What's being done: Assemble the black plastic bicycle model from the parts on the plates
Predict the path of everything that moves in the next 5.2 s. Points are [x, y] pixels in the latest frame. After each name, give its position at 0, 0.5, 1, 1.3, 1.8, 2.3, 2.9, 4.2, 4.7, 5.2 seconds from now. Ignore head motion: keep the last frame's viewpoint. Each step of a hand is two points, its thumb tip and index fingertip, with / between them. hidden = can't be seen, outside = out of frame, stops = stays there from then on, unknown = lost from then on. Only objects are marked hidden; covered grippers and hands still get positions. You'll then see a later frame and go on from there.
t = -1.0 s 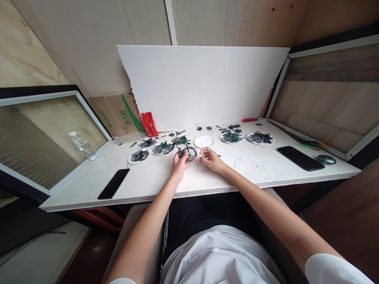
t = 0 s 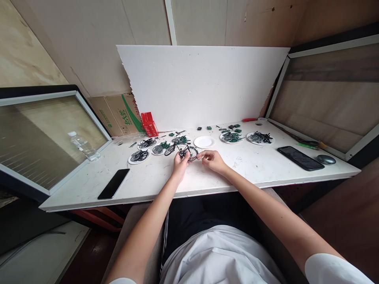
left hand: [190, 151]/[187, 152] [193, 154]/[189, 154] [196, 156]/[191, 154] [196, 157]/[192, 155] [196, 157]/[193, 155] [197, 158]/[193, 155] [194, 156]/[188, 154] stops

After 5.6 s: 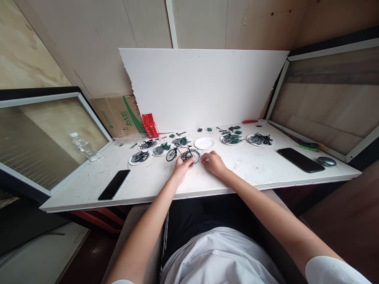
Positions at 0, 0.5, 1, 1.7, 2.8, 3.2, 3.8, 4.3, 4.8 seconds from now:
right hand: [205, 161]/[200, 161] [209, 162]/[201, 159] [207, 154]/[204, 150] [201, 156]/[199, 157] stops

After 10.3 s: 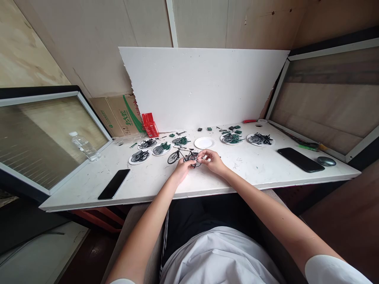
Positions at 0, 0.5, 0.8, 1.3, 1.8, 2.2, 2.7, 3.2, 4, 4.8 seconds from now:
small thin screwdriver: hidden hidden hidden hidden hidden [215, 155] [212, 147] [201, 155] stops
left hand: [196, 161]/[196, 159] [198, 161]/[197, 158] [199, 162]/[197, 158] [199, 162]/[197, 158] [200, 162]/[197, 158] [198, 160]/[193, 156] [193, 156]/[185, 151] stops
right hand: [197, 159]/[198, 157] [197, 159]/[198, 157] [198, 158]/[199, 157] [198, 159]/[199, 157] [198, 159]/[199, 157] [212, 153]/[214, 154] [212, 149]/[212, 150] [203, 155]/[199, 156] stops

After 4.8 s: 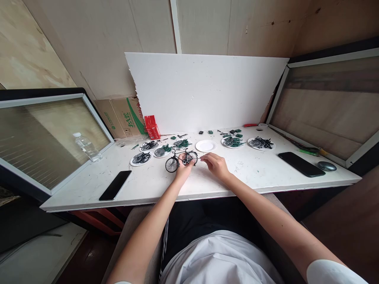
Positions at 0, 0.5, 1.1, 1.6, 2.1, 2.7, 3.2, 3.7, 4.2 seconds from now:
small thin screwdriver: [202, 159] [201, 159] [201, 159] [205, 154] [209, 152] [208, 164] stops
right hand: [204, 159]/[199, 160] [204, 160]/[198, 161] [203, 159]/[200, 160] [207, 153]/[204, 154] [207, 156]/[207, 153] [208, 165]/[203, 166] [209, 165]/[204, 167] [209, 163]/[204, 164] [208, 163]/[204, 163]

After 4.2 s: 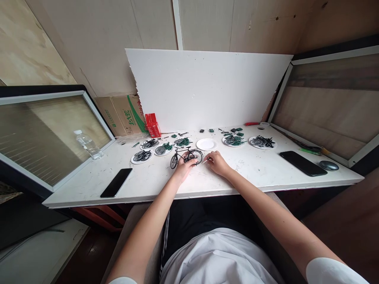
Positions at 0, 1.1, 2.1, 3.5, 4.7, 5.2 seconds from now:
right hand: [209, 161]/[204, 162] [207, 162]/[201, 163] [207, 160]/[201, 162] [201, 161]/[200, 163] [201, 163]/[201, 163] [208, 155]/[205, 155]

